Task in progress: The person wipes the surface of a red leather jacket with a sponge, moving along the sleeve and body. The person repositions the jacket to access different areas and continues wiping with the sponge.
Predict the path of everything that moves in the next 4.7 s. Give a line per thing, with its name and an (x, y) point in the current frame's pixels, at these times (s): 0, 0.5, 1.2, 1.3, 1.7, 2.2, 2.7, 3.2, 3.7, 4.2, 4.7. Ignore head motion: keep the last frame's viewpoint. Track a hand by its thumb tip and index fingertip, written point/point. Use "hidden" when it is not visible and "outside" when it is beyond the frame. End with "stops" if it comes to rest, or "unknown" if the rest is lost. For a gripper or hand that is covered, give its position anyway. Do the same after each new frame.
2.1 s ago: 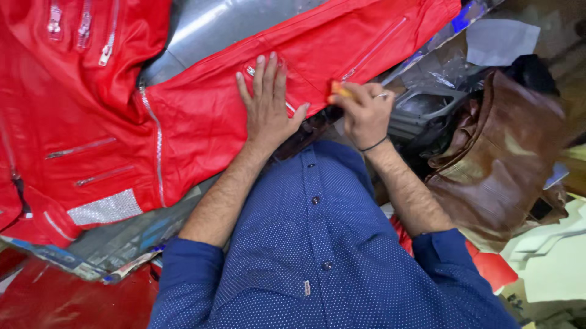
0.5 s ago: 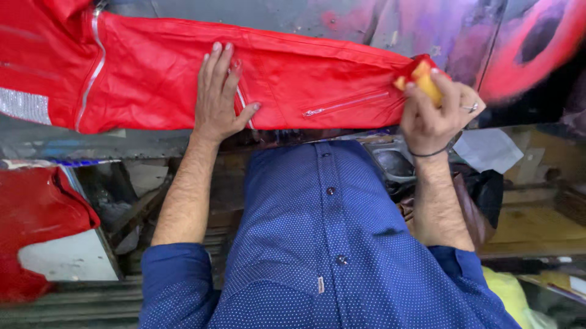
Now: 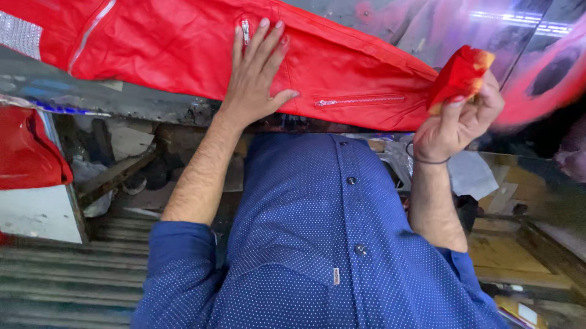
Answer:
yellow sponge stained red: (460, 79) (463, 72) (534, 98) (576, 110) (583, 84) (563, 87) (516, 65) (482, 99) (361, 97) (379, 107) (316, 121)
red leather jacket with zippers: (156, 46) (159, 60) (155, 56) (156, 49) (180, 60) (175, 60) (190, 52) (171, 30) outside outside outside
left hand: (295, 92)/(283, 35) (292, 111)/(281, 35) (282, 117)/(273, 49) (280, 114)/(271, 56) (264, 115)/(242, 64) (265, 117)/(244, 67) (251, 103)/(233, 55) (256, 99)/(243, 54) (254, 107)/(260, 68) (180, 92)/(176, 52) (239, 76)/(245, 44)
right hand: (457, 96)/(478, 83) (468, 86)/(484, 73) (543, 125)/(564, 103) outside (568, 90)/outside (552, 88)/(571, 91) (519, 82)/(520, 75) (480, 106)/(490, 99) (356, 116)/(373, 94) (381, 125)/(395, 104) (308, 128)/(319, 123)

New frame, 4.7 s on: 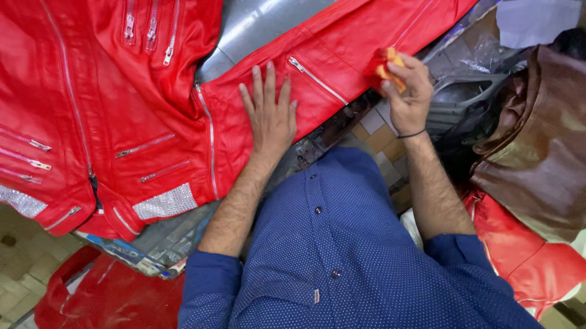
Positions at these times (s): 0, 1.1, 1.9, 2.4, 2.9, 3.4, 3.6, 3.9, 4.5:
yellow sponge stained red: (385, 69) (332, 53) (382, 89) (410, 97) (388, 105) (373, 97) (372, 83) (353, 66) (316, 65)
left hand: (299, 103)/(286, 76) (312, 108)/(286, 73) (308, 112)/(283, 77) (306, 111)/(282, 75) (305, 111)/(282, 77) (305, 108)/(289, 76) (306, 100)/(289, 65) (309, 101)/(286, 62) (312, 103)/(286, 59)
right hand: (384, 82)/(390, 67) (343, 66)/(331, 67) (381, 103)/(371, 100) (423, 100)/(409, 78) (417, 104)/(388, 91) (380, 102)/(391, 87) (372, 91)/(384, 77) (349, 81)/(347, 75) (330, 69)/(324, 66)

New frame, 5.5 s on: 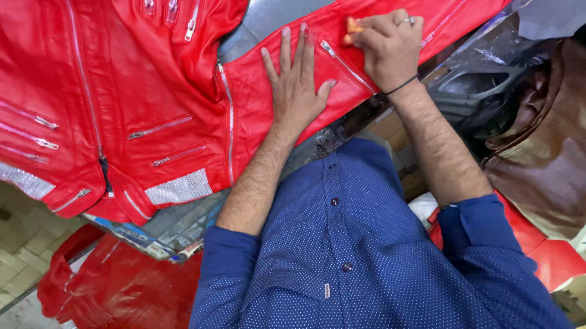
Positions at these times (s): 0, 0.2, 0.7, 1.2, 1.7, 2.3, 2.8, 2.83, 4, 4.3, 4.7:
yellow sponge stained red: (353, 29) (362, 54) (365, 43) (365, 30) (364, 16) (304, 36) (310, 34) (310, 33) (266, 60) (246, 71) (234, 78)
left hand: (334, 84)/(306, 32) (333, 84)/(305, 31) (329, 82)/(305, 31) (331, 80)/(304, 29) (325, 81)/(302, 33) (308, 98)/(275, 45) (310, 96)/(279, 45) (309, 97)/(279, 45) (260, 97)/(222, 74) (260, 99)/(215, 75) (258, 100)/(211, 74)
right hand: (362, 43)/(358, 45) (383, 60)/(375, 61) (384, 49)/(379, 43) unknown

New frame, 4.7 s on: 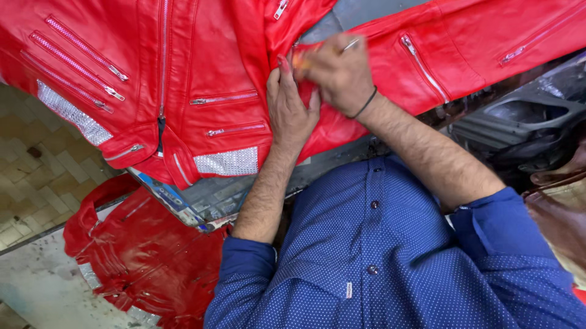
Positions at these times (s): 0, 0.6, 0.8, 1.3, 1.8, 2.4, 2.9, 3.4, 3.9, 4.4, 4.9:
yellow sponge stained red: (301, 64) (407, 17) (328, 52) (372, 45) outside outside outside outside outside (507, 28) (518, 14)
red leather jacket with zippers: (261, 69) (266, 67) (265, 66) (262, 64) (248, 72) (238, 81) (236, 80) (235, 67) (239, 66) (246, 64) (261, 59)
left hand: (316, 90)/(282, 56) (324, 94)/(291, 58) (322, 94)/(291, 58) (321, 90)/(292, 53) (307, 117)/(290, 96) (302, 126)/(277, 109) (298, 123)/(273, 108) (297, 115)/(273, 101) (299, 114)/(277, 95) (318, 112)/(298, 89) (327, 120)/(308, 87)
right hand: (317, 67)/(310, 66) (384, 43)/(373, 39) (338, 63)/(333, 63) (391, 43)/(382, 50) outside outside outside outside outside (531, 43)/(536, 11) (535, 25)/(537, 6)

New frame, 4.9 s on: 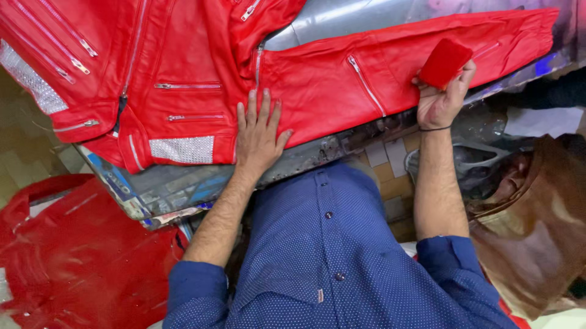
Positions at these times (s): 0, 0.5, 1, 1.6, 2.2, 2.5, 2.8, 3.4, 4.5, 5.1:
yellow sponge stained red: (445, 63) (333, 112) (353, 88) (318, 102) (347, 72) (344, 90) (351, 121) (324, 138) (387, 104) (375, 108)
red leather jacket with zippers: (236, 69) (237, 72) (243, 78) (244, 76) (235, 72) (234, 72) (235, 71) (241, 74) (244, 77) (246, 76)
left hand: (292, 131)/(277, 100) (308, 135)/(294, 95) (312, 142)/(297, 100) (311, 144)/(297, 101) (305, 139)/(291, 97) (304, 139)/(289, 96) (304, 140)/(291, 97) (300, 148)/(289, 108) stops
right hand: (457, 72)/(458, 59) (349, 119)/(345, 107) (344, 105)/(338, 95) (335, 104)/(330, 98) (347, 86)/(341, 82) (355, 101)/(345, 98) (366, 127)/(355, 120) (337, 141)/(328, 133) (375, 120)/(368, 114) (357, 121)/(352, 112)

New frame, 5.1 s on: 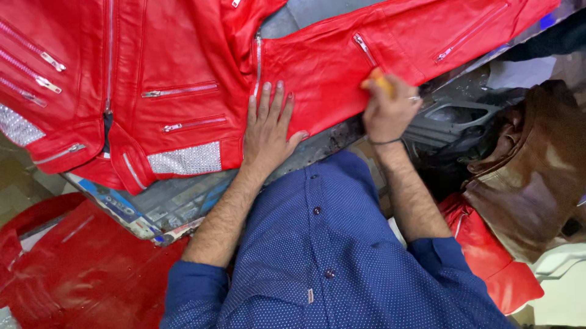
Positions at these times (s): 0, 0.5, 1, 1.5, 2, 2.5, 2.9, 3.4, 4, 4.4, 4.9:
yellow sponge stained red: (378, 83) (305, 112) (328, 47) (335, 102) (311, 59) (347, 53) (295, 97) (295, 64) (272, 79) (295, 55) (264, 114)
left hand: (307, 136)/(290, 93) (304, 138)/(275, 93) (306, 139)/(273, 92) (304, 141)/(274, 94) (299, 141)/(268, 93) (297, 138)/(273, 98) (290, 143)/(252, 104) (294, 143)/(251, 103) (294, 143)/(248, 104) (286, 140)/(249, 109) (271, 147)/(226, 125)
right hand: (361, 99)/(355, 90) (326, 107)/(316, 101) (328, 72)/(314, 65) (352, 102)/(344, 96) (320, 75)/(313, 73) (338, 80)/(325, 78) (314, 93)/(305, 90) (296, 87)/(282, 84) (273, 90)/(266, 84) (286, 78)/(283, 73) (270, 114)/(262, 113)

